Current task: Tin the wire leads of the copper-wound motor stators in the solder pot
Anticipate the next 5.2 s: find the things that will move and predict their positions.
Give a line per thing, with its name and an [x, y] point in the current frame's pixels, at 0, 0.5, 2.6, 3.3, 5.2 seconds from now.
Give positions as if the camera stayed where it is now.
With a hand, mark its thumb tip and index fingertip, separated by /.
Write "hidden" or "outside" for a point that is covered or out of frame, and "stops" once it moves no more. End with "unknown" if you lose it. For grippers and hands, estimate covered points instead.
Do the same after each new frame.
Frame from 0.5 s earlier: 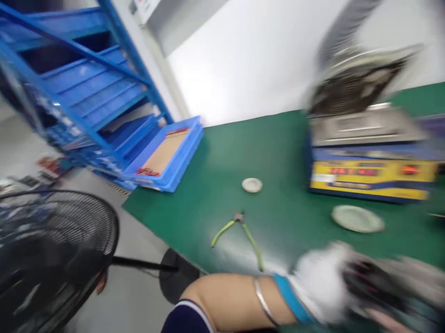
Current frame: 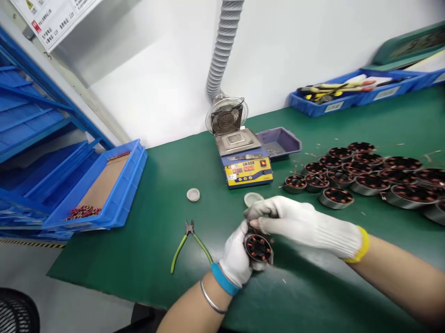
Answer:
copper-wound motor stator: [258, 249] [260, 249] [259, 252] [245, 231] [256, 237]
right hand: [248, 222]/[249, 228] [265, 234]/[258, 241] [256, 227]/[265, 244] [266, 227]/[266, 237] [266, 232]/[260, 238]

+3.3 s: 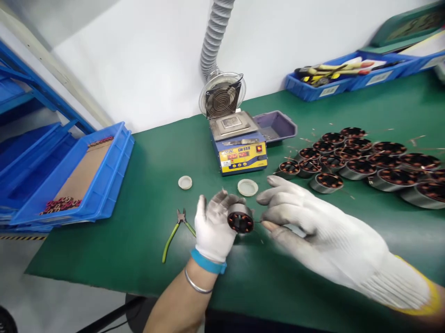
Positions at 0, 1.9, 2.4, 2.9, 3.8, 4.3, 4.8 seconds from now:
copper-wound motor stator: [241, 219] [252, 225] [247, 228] [246, 213] [276, 228] [279, 240] [267, 184]
left hand: [211, 192]/[229, 195] [233, 196]/[255, 212] [243, 200]/[255, 220] [242, 221]/[234, 197] [254, 212]/[244, 222] [241, 208]/[227, 223] [262, 232]/[253, 241]
right hand: [264, 215]/[264, 225] [266, 220]/[259, 227] [306, 191]/[306, 195] [244, 230]/[244, 201] [266, 236]/[261, 209] [273, 250]/[258, 223] [262, 191]/[263, 178]

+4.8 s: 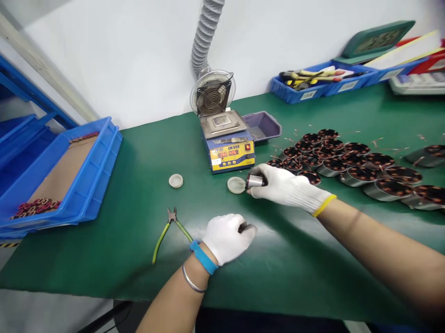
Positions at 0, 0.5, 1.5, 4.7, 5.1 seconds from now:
copper-wound motor stator: [255, 181] [256, 172] [226, 98] hidden hidden
copper-wound motor stator: [310, 179] [310, 179] [310, 179] hidden [235, 232]
right hand: [250, 188]/[251, 175] [251, 178]/[248, 162] [219, 112]/[222, 103] unknown

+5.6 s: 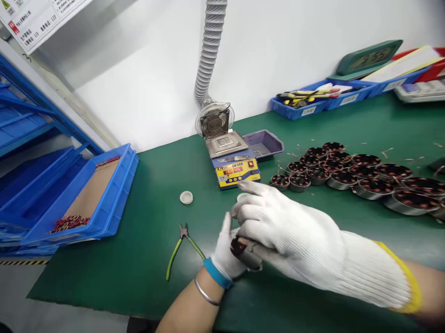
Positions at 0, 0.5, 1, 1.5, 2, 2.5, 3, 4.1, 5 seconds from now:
copper-wound motor stator: [245, 252] [243, 235] [248, 242] [239, 229] [239, 239] [244, 239] [246, 241] [258, 262] [247, 234]
left hand: [231, 207]/[251, 230] [230, 214]/[247, 226] [237, 212]/[250, 234] [221, 209]/[228, 222] [216, 210]/[224, 228] [235, 217]/[254, 230] [243, 220]/[247, 227] [222, 209]/[229, 229] [253, 232]/[241, 220]
right hand: [244, 231]/[248, 240] [264, 199]/[264, 203] [240, 226]/[244, 226] [246, 221]/[246, 227] [246, 232]/[246, 237] [263, 194]/[272, 204] [270, 200]/[272, 209] [269, 243]/[265, 254] [293, 213]/[291, 216]

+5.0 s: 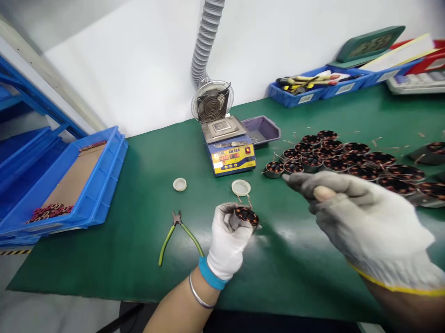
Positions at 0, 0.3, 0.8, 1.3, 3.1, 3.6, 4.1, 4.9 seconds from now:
copper-wound motor stator: [244, 220] [245, 216] [261, 236] [259, 188] hidden [389, 145] hidden hidden
left hand: [252, 218]/[237, 207] [248, 223]/[235, 199] [240, 207]/[238, 210] [268, 231]/[266, 224] [273, 246]/[266, 231] [263, 240]/[260, 227] [252, 231]/[245, 222] [260, 235]/[262, 228]
right hand: [294, 198]/[290, 201] [248, 232]/[242, 201] [263, 244]/[247, 220] [253, 193]/[252, 182] unknown

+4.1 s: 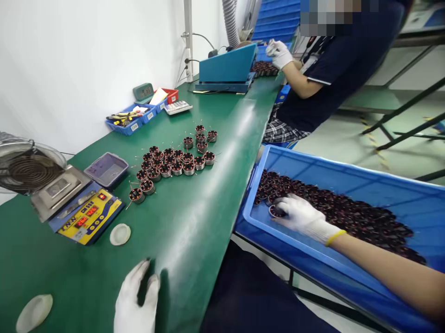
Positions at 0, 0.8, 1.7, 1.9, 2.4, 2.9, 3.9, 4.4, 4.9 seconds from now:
copper-wound motor stator: [147, 187] [147, 187] [140, 307] [140, 300] outside [134, 311] [132, 323] outside [113, 316]
left hand: [152, 274]/[148, 264] [153, 278]/[155, 263] [107, 278]/[146, 286] [118, 279]/[140, 280] [77, 296]/[108, 300] [102, 283]/[138, 272] [90, 288]/[107, 310] [69, 304]/[97, 308] [69, 317]/[101, 299]

